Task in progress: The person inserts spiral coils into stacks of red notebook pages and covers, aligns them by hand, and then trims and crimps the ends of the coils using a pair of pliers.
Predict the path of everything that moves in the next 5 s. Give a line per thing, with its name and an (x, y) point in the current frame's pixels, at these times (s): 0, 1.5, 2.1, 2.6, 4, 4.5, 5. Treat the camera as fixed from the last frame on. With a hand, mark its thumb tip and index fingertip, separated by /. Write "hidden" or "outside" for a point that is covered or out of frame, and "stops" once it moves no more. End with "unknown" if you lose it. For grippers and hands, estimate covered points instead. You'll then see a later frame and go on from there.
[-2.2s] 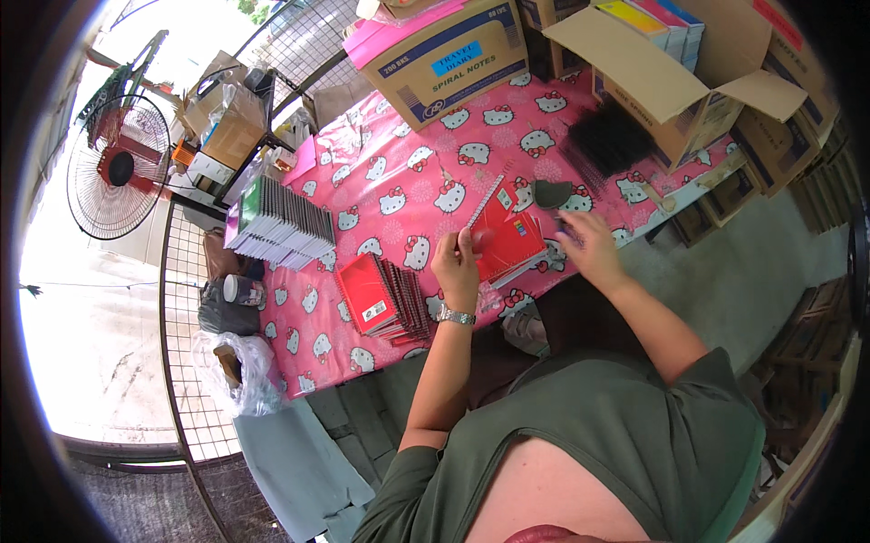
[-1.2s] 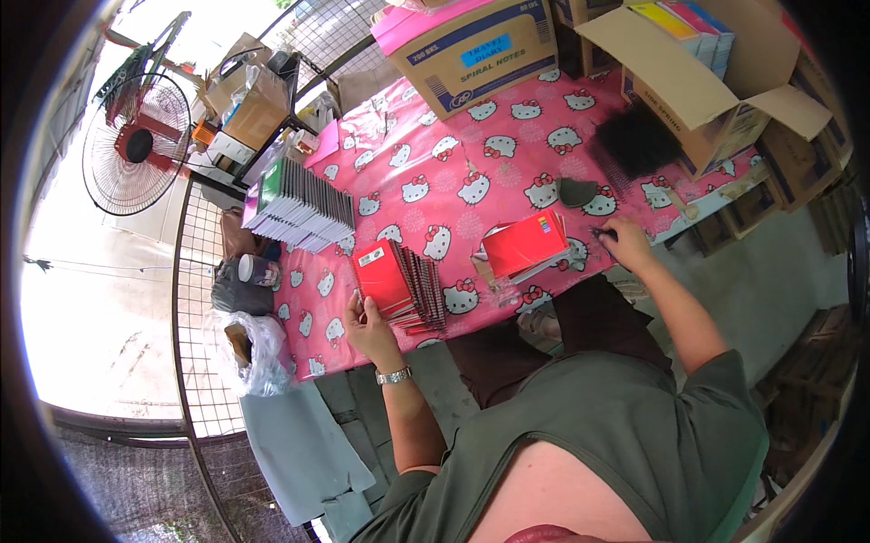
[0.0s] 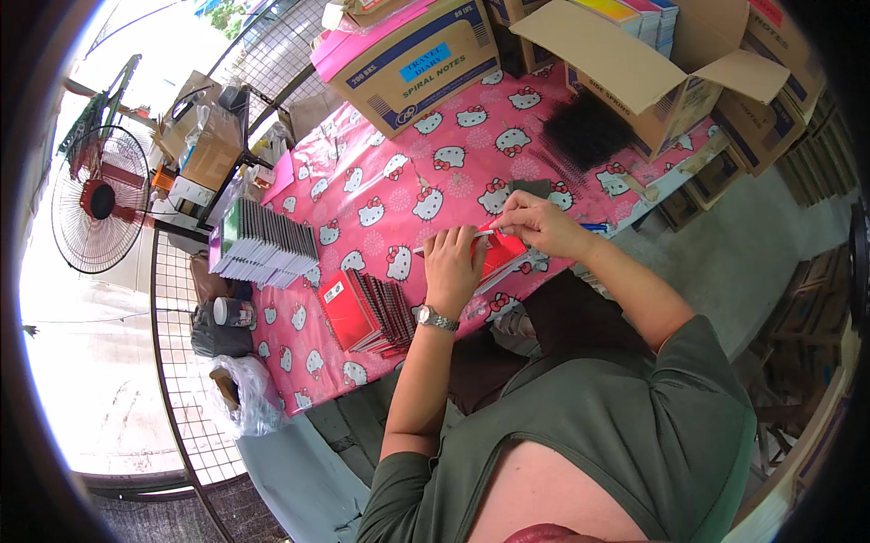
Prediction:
blue-handled pliers: (594, 228) (594, 228) (594, 228) (594, 228) (423, 304) (559, 234) (596, 228)
dark green pad: (531, 189) (502, 229) (488, 222) (472, 216) (524, 197) stops
red notebook: (474, 242) (486, 248) (481, 242) (481, 239) (474, 233) (348, 292) (350, 308)
red notebook: (502, 252) (502, 252) (502, 252) (502, 252) (502, 252) (502, 252) (482, 243)
black spiral coil: (514, 228) (514, 246) (500, 239) (484, 233) (463, 227) (350, 283) hidden
left hand: (482, 241)/(474, 231) (500, 252)/(481, 234) (488, 246)/(469, 229) (466, 240)/(459, 229) (445, 258)/(439, 247) (326, 270)/(322, 259) (492, 270)/(491, 253)
right hand: (505, 230)/(495, 224) (517, 238)/(501, 226) (495, 227)/(485, 225) (479, 224)/(465, 223) (473, 281)/(464, 251) (572, 235)/(574, 213) (547, 169)/(552, 162)

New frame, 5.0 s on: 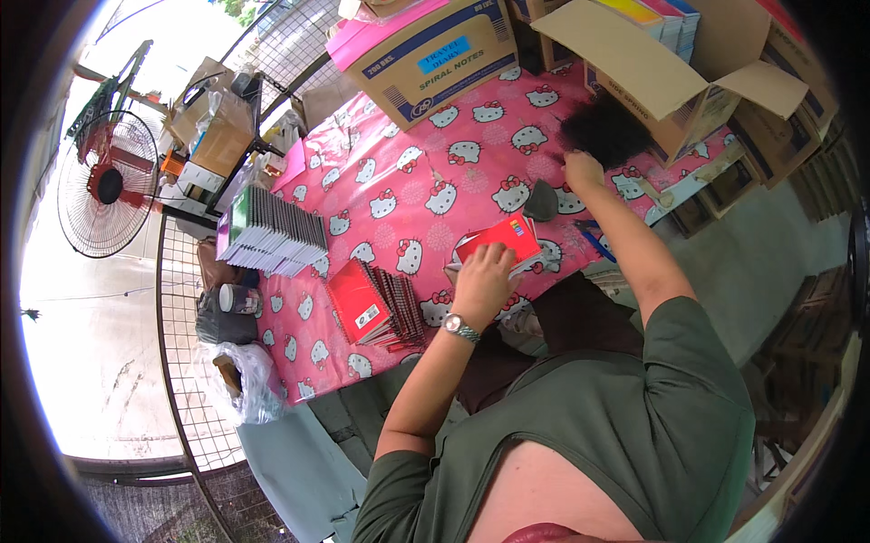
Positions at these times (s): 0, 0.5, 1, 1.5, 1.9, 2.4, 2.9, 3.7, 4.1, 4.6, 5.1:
dark green pad: (541, 201) (541, 201) (541, 201) (541, 201) (538, 205) (537, 212) (512, 225) (496, 212) (495, 214) (544, 197) (572, 223)
red notebook: (499, 242) (490, 237) (493, 236) (499, 237) (499, 241) (500, 245) (500, 245) (498, 238) (499, 240) (501, 219) (483, 229)
black spiral coil: (570, 157) (542, 207) (537, 218) (542, 229) (539, 243) (535, 243) (533, 241) (520, 231) (503, 233) (491, 208) (475, 211)
left hand: (505, 267)/(504, 250) (491, 240)/(486, 229) (499, 234)/(490, 227) (514, 243)/(509, 226) (512, 246)/(510, 233) (513, 250)/(498, 233) (510, 247)/(495, 228) (481, 238)/(472, 225) (487, 238)/(474, 222) (473, 233)/(465, 234) (462, 235)/(451, 228)
right hand: (563, 168)/(569, 162) (532, 212)/(521, 201) (528, 225)/(516, 221) (527, 232)/(518, 214) (533, 212)/(527, 190) (535, 220)/(516, 223) (523, 227)/(510, 227) (496, 216)/(484, 218) (494, 210)/(477, 216) (524, 184)/(530, 163) (579, 251)/(581, 219)

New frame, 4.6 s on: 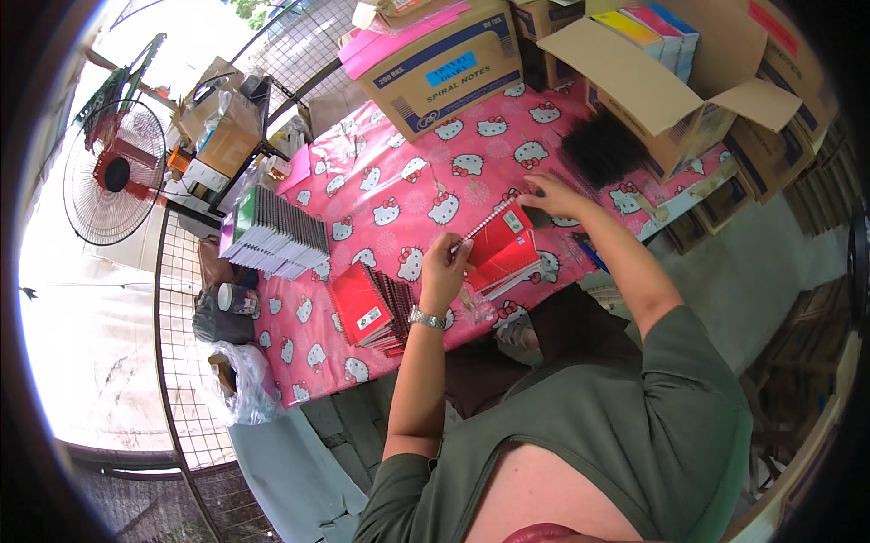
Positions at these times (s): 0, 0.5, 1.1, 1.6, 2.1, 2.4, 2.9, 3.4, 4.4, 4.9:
blue-handled pliers: (590, 251) (576, 250) (554, 250) (481, 286) (562, 263) stops
dark green pad: (536, 212) (563, 236) (561, 222) stops
red notebook: (495, 232) (479, 242) (479, 238) (485, 239) (343, 303) stops
red notebook: (507, 259) (507, 259) (507, 259) (507, 259) (507, 259) (507, 259) (492, 255) (497, 252) (488, 246) (500, 247)
black spiral coil: (485, 223) (470, 226) (473, 230) (476, 232) (319, 308) hidden hidden hidden hidden hidden
black spiral coil: hidden hidden hidden hidden hidden hidden (577, 163) (541, 233) (530, 233) (539, 237)
left hand: (468, 246)/(460, 248) (457, 249)/(446, 242) (460, 255)/(457, 253) (459, 266)/(458, 254) (337, 322)/(330, 319) (373, 305)/(358, 295) (502, 282)/(506, 265) (487, 262)/(491, 249) (493, 246)/(484, 237) (502, 246)/(495, 239)
right hand: (517, 200)/(523, 180) (571, 265)/(573, 233) (574, 258)/(572, 238) (500, 304)/(491, 265) (579, 274)/(575, 246) (572, 220)/(574, 205) (570, 180)/(564, 171) (531, 240)/(518, 230) (524, 232)/(509, 227) (522, 242)/(516, 235)

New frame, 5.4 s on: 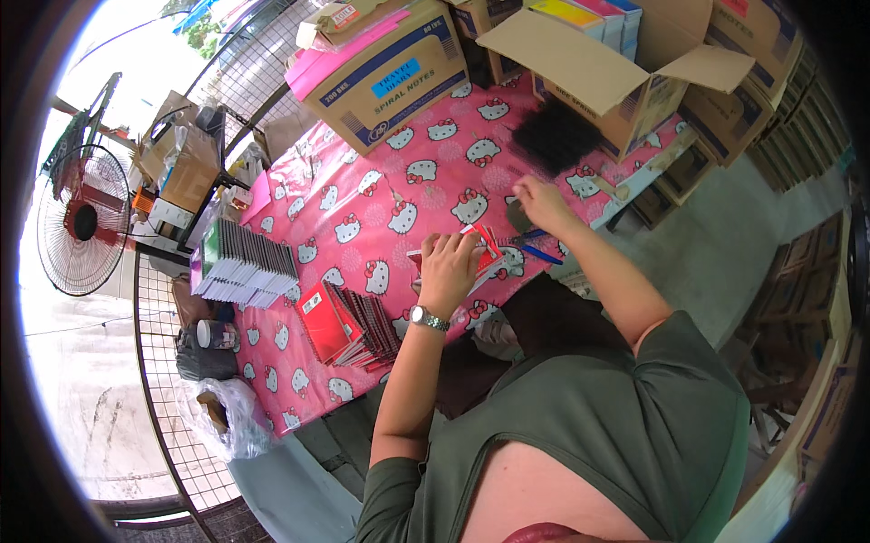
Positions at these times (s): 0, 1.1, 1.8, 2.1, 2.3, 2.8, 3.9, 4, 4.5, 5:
blue-handled pliers: (536, 246) (536, 246) (536, 246) (536, 246) (536, 246) (536, 246) (451, 294) (478, 275) (534, 232) (534, 232)
dark green pad: (518, 216) (492, 208) (476, 226) (444, 236) (437, 239) (462, 200) (494, 208) stops
red notebook: (459, 250) (447, 256) (454, 260) (453, 255) (455, 257) (455, 250) (451, 246) (426, 256) (318, 320) (318, 320)
red notebook: (487, 250) (487, 250) (487, 250) (487, 250) (487, 250) (487, 250) (487, 250) (487, 250) (487, 250) (449, 256)
black spiral coil: (504, 244) (490, 251) (483, 254) (469, 248) (462, 251) (451, 238) (449, 239) (428, 252) hidden hidden
left hand: (478, 249)/(474, 240) (467, 260)/(452, 247) (468, 259)/(450, 243) (444, 256)/(433, 243) (442, 256)/(433, 243) (432, 252)/(426, 246) (426, 274)/(421, 264) (400, 271)/(394, 259) (344, 270)/(337, 263) (469, 285)/(474, 270)
right hand: (505, 210)/(512, 202) (493, 224)/(487, 207) (471, 239)/(464, 235) (463, 234)/(456, 228) (454, 237)/(450, 235) (464, 219)/(471, 201) (472, 292)/(460, 275) (498, 281)/(487, 254) (537, 191)/(538, 175) (528, 189)/(516, 178)

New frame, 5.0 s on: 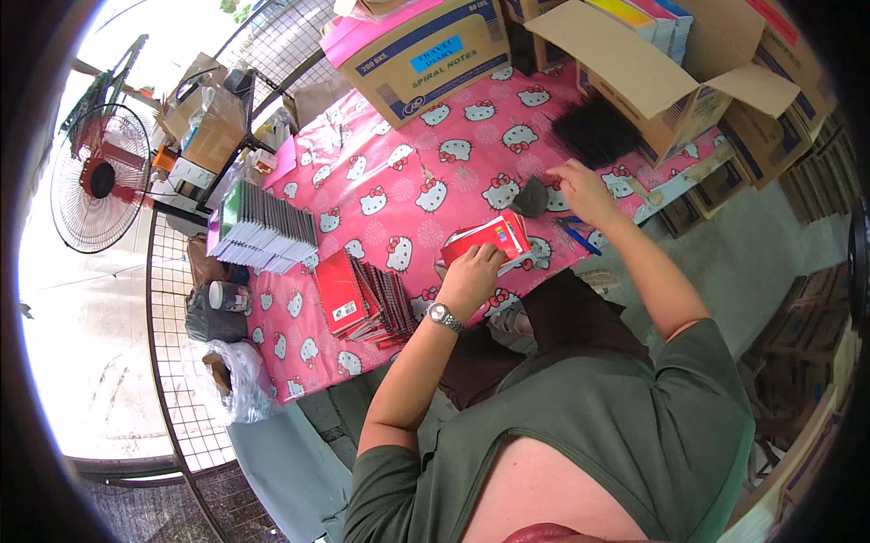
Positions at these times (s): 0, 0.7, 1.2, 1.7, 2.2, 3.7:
dark green pad: (530, 198) (530, 198) (530, 198) (530, 198) (530, 198) (489, 221)
black spiral coil: (557, 183) (531, 229) (525, 233) (526, 236) (524, 239) (490, 237)
left hand: (494, 271)/(501, 256) (483, 246)/(482, 230) (488, 245)/(485, 236) (493, 244)/(489, 235) (496, 244)/(495, 231) (462, 243)/(455, 230)
right hand: (564, 181)/(554, 169) (515, 241)/(505, 217) (519, 237)/(501, 229) (522, 235)/(504, 222) (512, 243)/(504, 227) (502, 224)/(482, 219)

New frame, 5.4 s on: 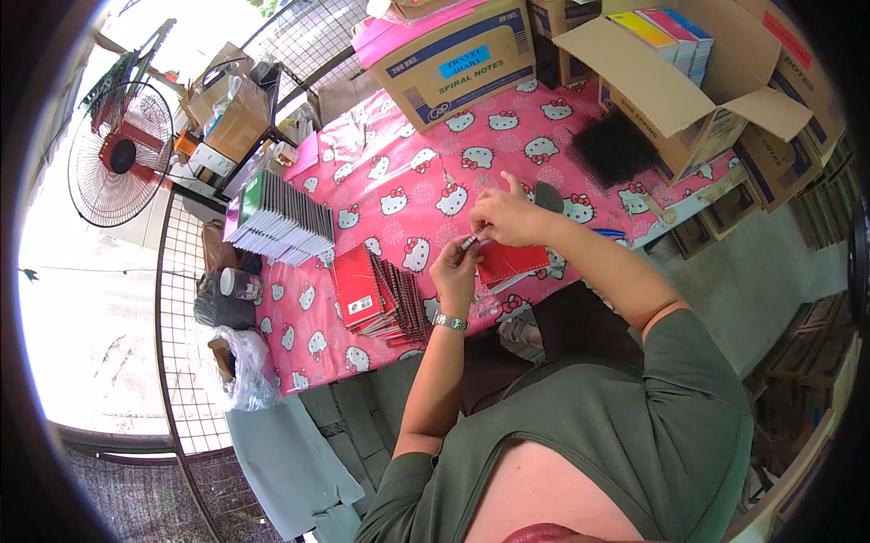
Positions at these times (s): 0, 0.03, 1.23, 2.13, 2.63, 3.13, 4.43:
blue-handled pliers: (608, 233) (608, 233) (498, 262) (596, 236) stops
red notebook: (487, 235) (486, 236) (499, 227) (353, 286) stops
red notebook: (514, 261) (514, 261) (514, 261) (514, 261) (504, 241) stops
black spiral coil: (476, 238) (476, 238) (492, 222) hidden hidden hidden hidden
black spiral coil: hidden hidden hidden hidden (555, 202) (541, 232) (526, 253)
left hand: (475, 243)/(472, 234) (474, 244)/(471, 235) (474, 255)/(471, 244) (416, 278)/(401, 267) (499, 255)/(501, 241) (506, 246)/(498, 236) (506, 251)/(496, 237)
right hand: (485, 235)/(480, 228) (486, 235)/(480, 230) (497, 273)/(495, 246) (582, 176)/(584, 165) (553, 208)/(542, 203) (541, 240)/(532, 231) (531, 219)/(518, 206)

